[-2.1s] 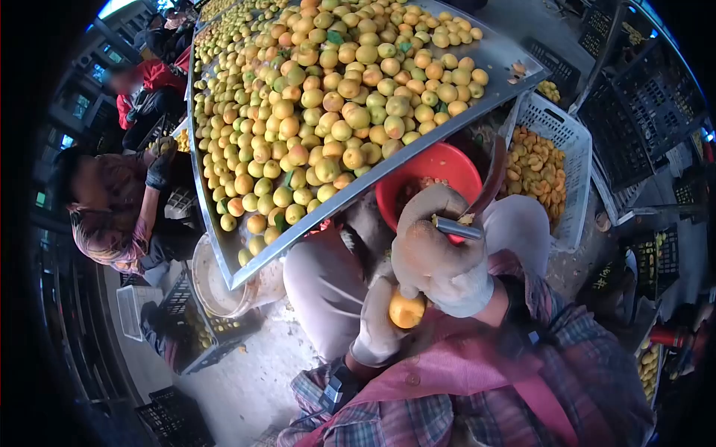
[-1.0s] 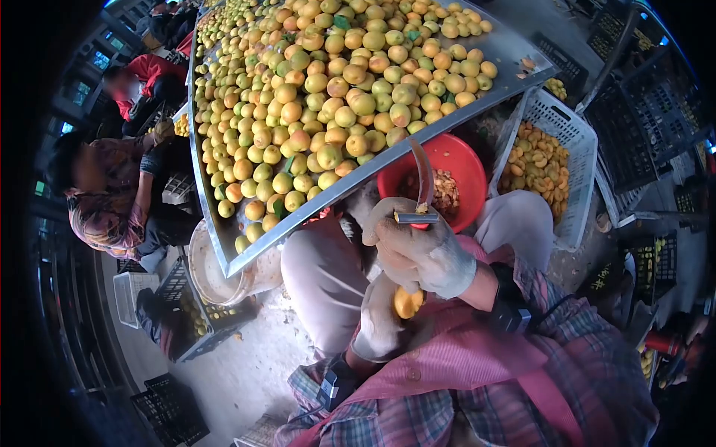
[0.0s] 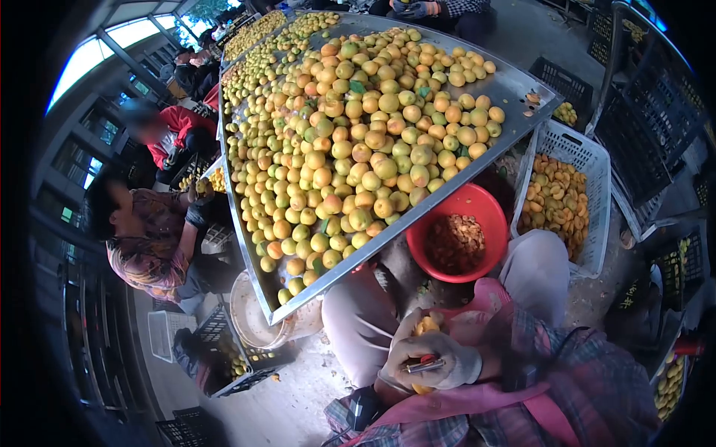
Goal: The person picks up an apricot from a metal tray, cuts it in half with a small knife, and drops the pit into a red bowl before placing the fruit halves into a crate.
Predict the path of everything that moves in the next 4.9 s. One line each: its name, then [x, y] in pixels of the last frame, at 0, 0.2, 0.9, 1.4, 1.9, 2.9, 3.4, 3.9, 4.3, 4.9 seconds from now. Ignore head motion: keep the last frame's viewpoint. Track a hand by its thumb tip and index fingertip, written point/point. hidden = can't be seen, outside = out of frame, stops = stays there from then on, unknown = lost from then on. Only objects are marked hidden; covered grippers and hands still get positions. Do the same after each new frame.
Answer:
curved knife with red handle: [425, 362] [425, 353] [441, 342] [421, 357] [448, 291] [602, 231] [473, 257] [516, 252] [514, 280] [457, 323]
orange apricot half: [426, 326] [436, 327] [417, 327] [409, 325] [420, 317] [579, 234] hidden hidden hidden hidden
orange apricot half: [423, 387] [425, 385] [425, 375] [423, 373] hidden hidden [438, 287] [433, 298] [437, 308] [440, 308]
left hand: [420, 295]/[420, 273] [413, 291]/[422, 277] [399, 315]/[426, 316] [386, 312]/[416, 309] [412, 314]/[401, 298] [452, 276]/[459, 257] [434, 292]/[439, 274] [434, 311]/[438, 280] [457, 314]/[454, 294] [445, 330]/[446, 303]
right hand: [396, 382]/[395, 373] [398, 370]/[400, 366] [432, 361]/[415, 346] [434, 376]/[420, 356] [441, 324]/[428, 305] [591, 234]/[585, 229] [457, 276]/[449, 276] [478, 255]/[480, 274] [468, 287]/[470, 296] [423, 332]/[441, 324]

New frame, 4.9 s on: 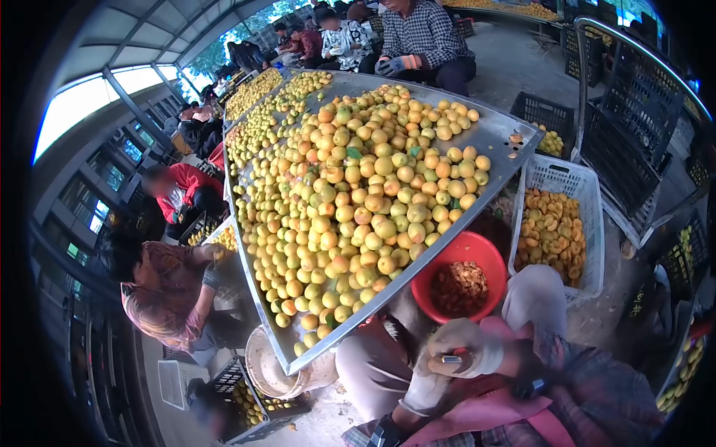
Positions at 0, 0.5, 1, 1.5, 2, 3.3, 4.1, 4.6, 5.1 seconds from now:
curved knife with red handle: [454, 356] [472, 333] [514, 304] [504, 332] [515, 319] [494, 313] [496, 299] [485, 305] [488, 296]
orange apricot half: [441, 347] [443, 347] [452, 350] [454, 351] [459, 351] [457, 356] [458, 360] [459, 369] [463, 371]
left hand: [448, 366]/[447, 343] [458, 349]/[456, 339] [463, 356]/[463, 333] [467, 354]/[467, 338] [450, 347]/[463, 333] [468, 360]/[467, 346] [436, 347]/[468, 349] [469, 373]/[463, 352] [473, 373]/[470, 354]
right hand: [425, 367]/[440, 359] [443, 346]/[441, 337] [480, 310]/[485, 322] [465, 340]/[468, 344] [476, 328]/[484, 339] [467, 318]/[456, 329] [473, 297]/[478, 327] [458, 311]/[473, 337] [471, 294]/[479, 327]

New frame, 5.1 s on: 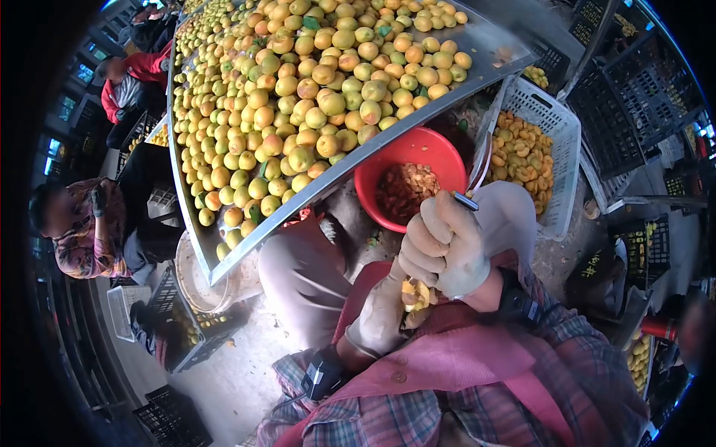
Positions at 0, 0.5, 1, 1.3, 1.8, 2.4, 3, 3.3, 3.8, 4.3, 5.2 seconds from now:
curved knife with red handle: [468, 197] [475, 176] [391, 227] [389, 226] [411, 200] [518, 154] [430, 80] [361, 61] [350, 54] [349, 51] [412, 212]
orange apricot half: [415, 295] [414, 283] [368, 230] [376, 231] [374, 233] [494, 138] hidden hidden hidden hidden hidden
left hand: [429, 301]/[425, 273] [395, 256]/[420, 263] [353, 226]/[374, 220] [364, 225]/[379, 220] [353, 218]/[374, 211] [358, 221]/[371, 211] [371, 226]/[385, 219] [348, 217]/[362, 211] [337, 208]/[350, 201] [338, 219]/[352, 212] [371, 251]/[367, 203]
right hand: [443, 188]/[450, 238] [457, 160]/[460, 207] [377, 240]/[377, 230] [386, 233]/[385, 223] [399, 210]/[393, 209] [498, 151]/[499, 165] [407, 91]/[404, 87] [350, 74]/[354, 70] [346, 66]/[354, 57] [340, 61]/[351, 48] [388, 239]/[370, 200]

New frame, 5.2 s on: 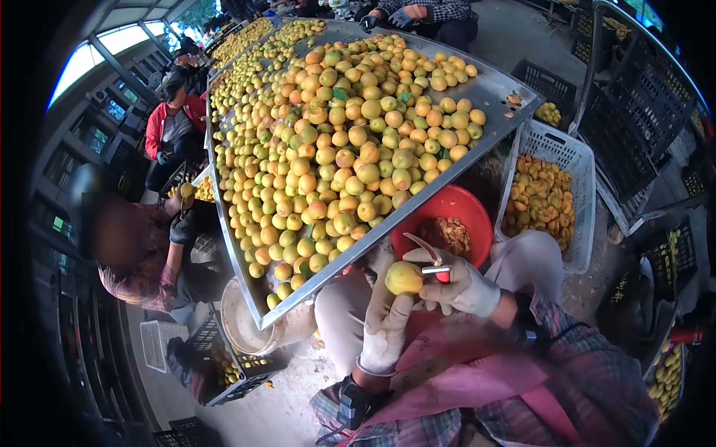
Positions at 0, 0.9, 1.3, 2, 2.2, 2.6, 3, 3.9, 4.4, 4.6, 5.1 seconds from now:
curved knife with red handle: [439, 268] [421, 291] [428, 308] [423, 300] [422, 293] [433, 288] [433, 293] [439, 267] [436, 299] [438, 301] [434, 296]
whole yellow-green apricot: [404, 278] [408, 305] [416, 319] [414, 317] [411, 312] [412, 311] [407, 310] [406, 298] [406, 301] [407, 303] [403, 295]
left hand: [407, 300]/[403, 262] [424, 325]/[416, 289] [433, 343]/[415, 295] [431, 334]/[417, 302] [422, 328]/[417, 295] [418, 328]/[421, 298] [420, 329]/[412, 290] [419, 307]/[410, 286] [410, 314]/[411, 287] [416, 316]/[410, 286] [413, 311]/[417, 282]
right hand: [420, 291]/[406, 260] [422, 305]/[411, 281] [427, 326]/[414, 285] [423, 320]/[411, 291] [425, 307]/[415, 310] [436, 293]/[417, 296] [432, 311]/[421, 286] [439, 282]/[432, 264] [435, 311]/[425, 280] [438, 313]/[428, 280] [431, 311]/[423, 276]

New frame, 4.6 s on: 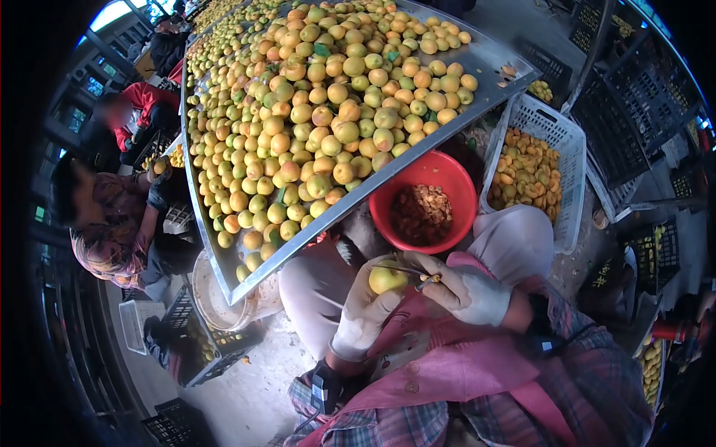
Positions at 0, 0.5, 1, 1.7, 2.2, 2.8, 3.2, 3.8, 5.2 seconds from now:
curved knife with red handle: [424, 276] [419, 271] [414, 272] [408, 271] [412, 274] [406, 273] [409, 274] [409, 278] [433, 336]
whole yellow-green apricot: [388, 278] [385, 269] [384, 267] [378, 265] [383, 269] [377, 269] [379, 270] [379, 271] [411, 332]
left hand: [399, 294]/[392, 258] [397, 289]/[400, 254] [397, 286]/[388, 244] [403, 280]/[378, 245] [410, 284]/[375, 243] [380, 281]/[378, 242] [397, 283]/[377, 250] [412, 288]/[376, 253] [430, 345]/[428, 312]
right hand: [424, 291]/[413, 251] [416, 289]/[407, 247] [412, 292]/[401, 241] [413, 284]/[400, 231] [413, 285]/[403, 235] [405, 287]/[393, 242] [408, 289]/[388, 242] [408, 290]/[393, 245] [428, 350]/[396, 318]

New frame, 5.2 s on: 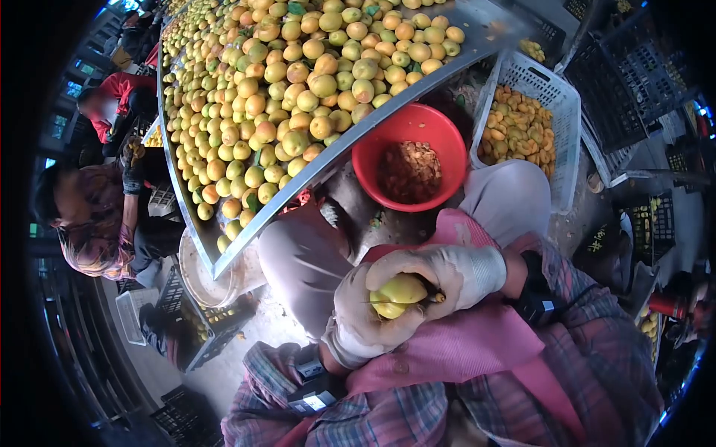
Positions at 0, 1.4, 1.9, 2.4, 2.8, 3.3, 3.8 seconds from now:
curved knife with red handle: [423, 299] [411, 254] [414, 252] [428, 282] [424, 263] [415, 241] [415, 241]
whole yellow-green apricot: [397, 295] [387, 242] [388, 245] [400, 278] [397, 256] [387, 232] [386, 228]
left hand: [419, 310]/[415, 272] [410, 257]/[389, 227] [411, 254]/[393, 225] [424, 290]/[392, 253] [424, 271]/[399, 238] [412, 245]/[394, 219] [404, 242]/[399, 223]
right hand: [418, 316]/[380, 279] [401, 263]/[370, 201] [398, 269]/[366, 222] [415, 296]/[377, 260] [410, 279]/[379, 230] [408, 260]/[399, 197] [409, 253]/[402, 191]

